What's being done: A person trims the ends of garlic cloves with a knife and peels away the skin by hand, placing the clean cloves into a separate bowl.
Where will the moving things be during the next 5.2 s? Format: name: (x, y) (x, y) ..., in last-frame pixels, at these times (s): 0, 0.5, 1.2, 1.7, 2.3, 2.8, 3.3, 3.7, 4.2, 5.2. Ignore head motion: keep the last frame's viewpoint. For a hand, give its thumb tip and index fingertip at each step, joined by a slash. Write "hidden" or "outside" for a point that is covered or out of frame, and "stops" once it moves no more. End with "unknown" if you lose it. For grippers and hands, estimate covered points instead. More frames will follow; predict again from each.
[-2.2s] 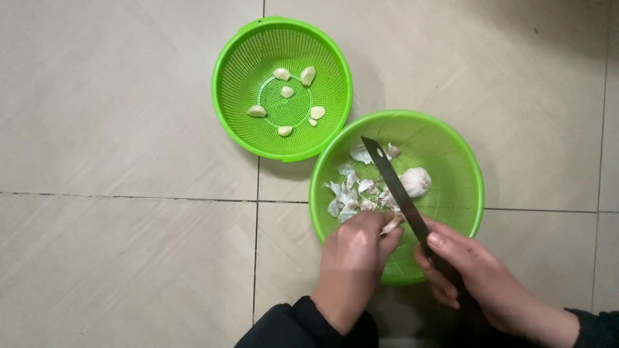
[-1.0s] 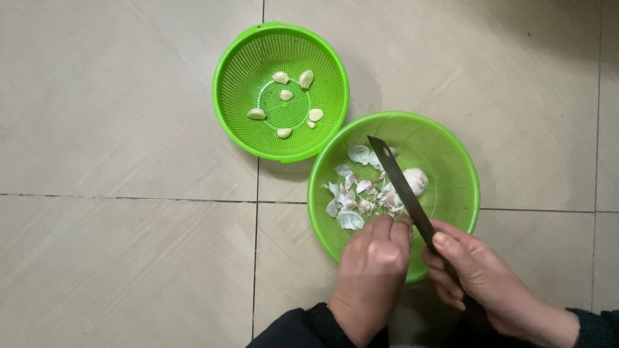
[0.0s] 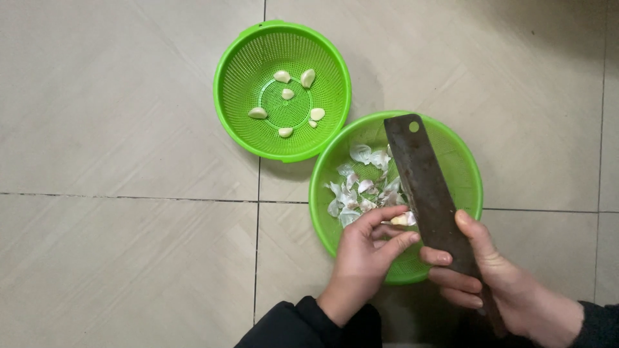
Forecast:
dark kitchen knife: (440, 220) (450, 228) (424, 229) (425, 230) (424, 230) (438, 220) (457, 216) (430, 228) (419, 236) (429, 227)
garlic clove: (400, 219) (386, 212) (397, 215) (406, 222) (404, 223) (401, 220) (395, 212) (392, 214) (399, 221) (391, 217)
left hand: (413, 241)/(406, 210) (394, 223)/(394, 199) (399, 232)/(397, 208) (406, 242)/(405, 214) (404, 241)/(404, 217) (403, 235)/(405, 210) (393, 225)/(397, 198) (394, 229)/(396, 205) (402, 237)/(404, 218) (398, 241)/(386, 202)
right hand: (458, 211)/(423, 223) (459, 213)/(434, 216) (439, 241)/(414, 213) (441, 236)/(409, 237) (438, 234)/(418, 255) (447, 222)/(438, 248) (467, 216)/(444, 215) (439, 243)/(423, 213) (432, 253)/(411, 215) (441, 232)/(412, 216)

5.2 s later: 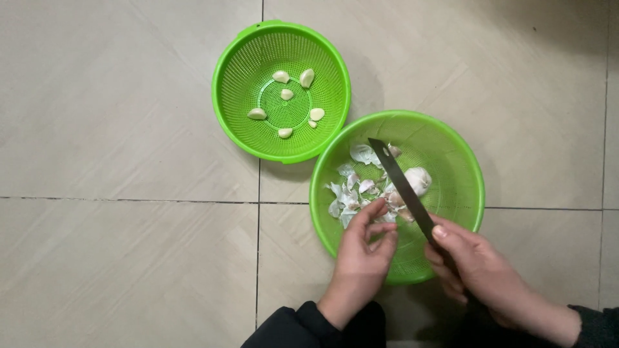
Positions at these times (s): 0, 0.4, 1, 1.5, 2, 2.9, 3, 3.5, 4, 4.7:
left hand: (395, 239)/(382, 201) (389, 223)/(397, 215) (396, 232)/(397, 214) (397, 235)/(396, 215) (395, 236)/(391, 207) (384, 228)/(377, 202) (385, 230)/(379, 203) (384, 226)/(386, 210) (389, 229)/(387, 206) (383, 230)/(379, 200)
right hand: (437, 230)/(408, 214) (441, 227)/(433, 264) (429, 243)/(406, 209) (431, 233)/(400, 226) (433, 228)/(406, 235) (435, 230)/(409, 224) (434, 233)/(408, 216) (431, 235)/(407, 219) (435, 231)/(410, 218) (431, 238)/(425, 194)

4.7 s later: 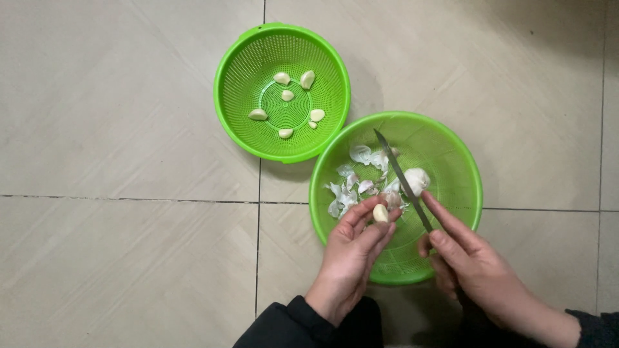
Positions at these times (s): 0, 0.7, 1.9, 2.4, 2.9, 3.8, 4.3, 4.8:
dark kitchen knife: (424, 218) (411, 234) (419, 225) (422, 221) (421, 223) (423, 220) (424, 208) (420, 210)
small green colander: (282, 93) (282, 93) (282, 93) (282, 93) (282, 93) (269, 112) (275, 113) (275, 113)
garlic clove: (381, 214) (384, 213) (385, 210) (364, 189) (266, 110) stops
garlic clove: (307, 79) (307, 79) (307, 79) (307, 79) (307, 79) (300, 96) (368, 176) (387, 200)
left hand: (384, 231)/(381, 200) (386, 226)/(381, 206) (387, 223)/(384, 197) (357, 200)/(355, 177) (281, 157)/(273, 128) (295, 103)/(288, 101) (373, 187)/(369, 167) (375, 206)/(382, 190)
right hand: (434, 237)/(426, 193) (428, 248)/(407, 210) (433, 240)/(413, 208) (434, 234)/(409, 219) (430, 233)/(403, 218) (433, 229)/(408, 217) (438, 225)/(414, 204) (438, 232)/(413, 206)

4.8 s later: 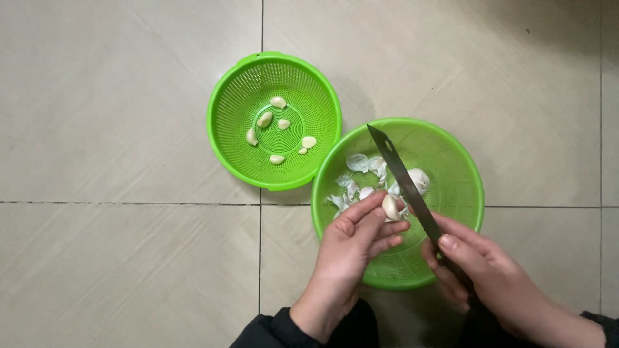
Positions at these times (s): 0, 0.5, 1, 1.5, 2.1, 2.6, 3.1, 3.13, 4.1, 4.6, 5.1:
dark kitchen knife: (426, 216) (414, 229) (422, 219) (419, 224) (419, 227) (425, 221) (420, 230) (419, 230) (418, 229) (427, 221) (426, 220)
garlic clove: (391, 207) (399, 210) (398, 214) (399, 213) (398, 212) (398, 212) (399, 211) (398, 211) (396, 219) stops
left hand: (379, 213)/(386, 196) (392, 221)/(393, 206) (392, 224)/(394, 205) (396, 226)/(394, 203) (397, 229)/(393, 205) (395, 227)/(391, 205) (393, 226)/(391, 207) (393, 226)/(391, 207) (388, 227)/(395, 211) (393, 232)/(400, 212) (391, 227)/(400, 209)
right hand: (445, 239)/(419, 211) (435, 255)/(411, 207) (444, 237)/(413, 219) (438, 246)/(412, 212) (438, 243)/(412, 209) (444, 240)/(420, 210) (436, 252)/(413, 207) (436, 252)/(413, 208) (436, 249)/(413, 208) (441, 238)/(419, 217) (441, 239)/(419, 209)

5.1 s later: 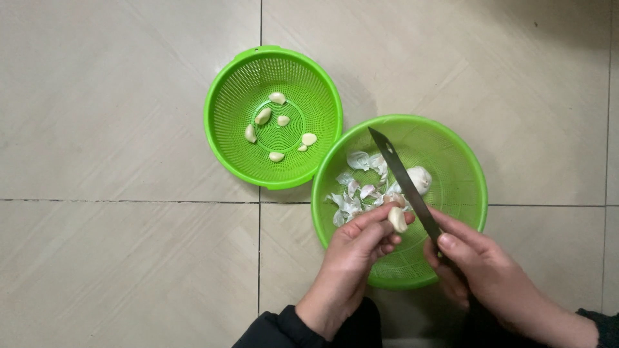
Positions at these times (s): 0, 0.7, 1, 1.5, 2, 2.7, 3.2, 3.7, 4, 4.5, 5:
dark kitchen knife: (427, 217) (416, 225) (416, 225) (416, 224) (419, 220) (426, 219) (429, 216) (418, 224) (429, 219) (425, 219) (418, 226)
garlic clove: (398, 219) (396, 217) (397, 219) (397, 220) (395, 221) (394, 213) (390, 210) (392, 211) (384, 213) stops
left hand: (391, 224)/(401, 207) (402, 236)/(393, 208) (402, 237)/(396, 211) (402, 239)/(397, 213) (403, 241)/(396, 214) (392, 224)/(396, 205) (383, 220)/(387, 201) (390, 225)/(390, 203) (374, 216)/(385, 197) (375, 213)/(381, 203) (383, 225)/(380, 206)
right hand: (442, 237)/(420, 206) (434, 243)/(410, 210) (438, 243)/(410, 211) (437, 240)/(409, 211) (440, 232)/(409, 216) (440, 227)/(414, 210) (444, 229)/(417, 201) (437, 240)/(409, 218) (445, 229)/(415, 208) (439, 236)/(423, 204) (436, 244)/(414, 215)

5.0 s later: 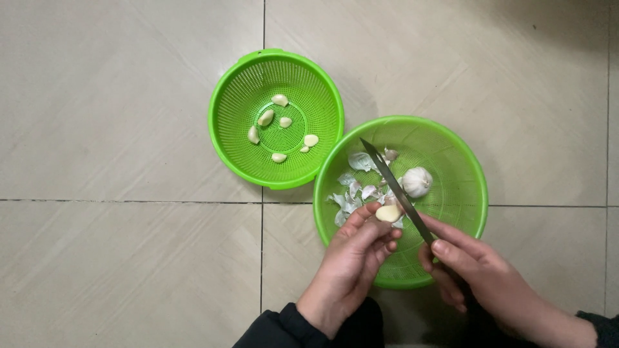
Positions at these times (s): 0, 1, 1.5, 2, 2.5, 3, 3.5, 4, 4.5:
dark kitchen knife: (421, 226) (428, 220) (428, 222) (426, 224) (461, 206) (473, 209) (495, 219) (531, 239) outside
garlic clove: (388, 214) (382, 222) (313, 177) (301, 165) stops
left hand: (386, 226)/(383, 207) (383, 235)/(383, 200) (322, 192)/(315, 166) (231, 183)/(227, 156) (212, 165)/(218, 173) (231, 161)/(228, 164) (443, 228)/(429, 187) (386, 308)/(387, 263) (394, 257)/(394, 208)
right hand: (440, 244)/(416, 215) (445, 238)/(411, 212) (443, 239)/(413, 212) (443, 244)/(421, 211) (479, 223)/(450, 185) (484, 220)/(452, 191) (509, 193)/(464, 191) (515, 192)/(481, 208) outside

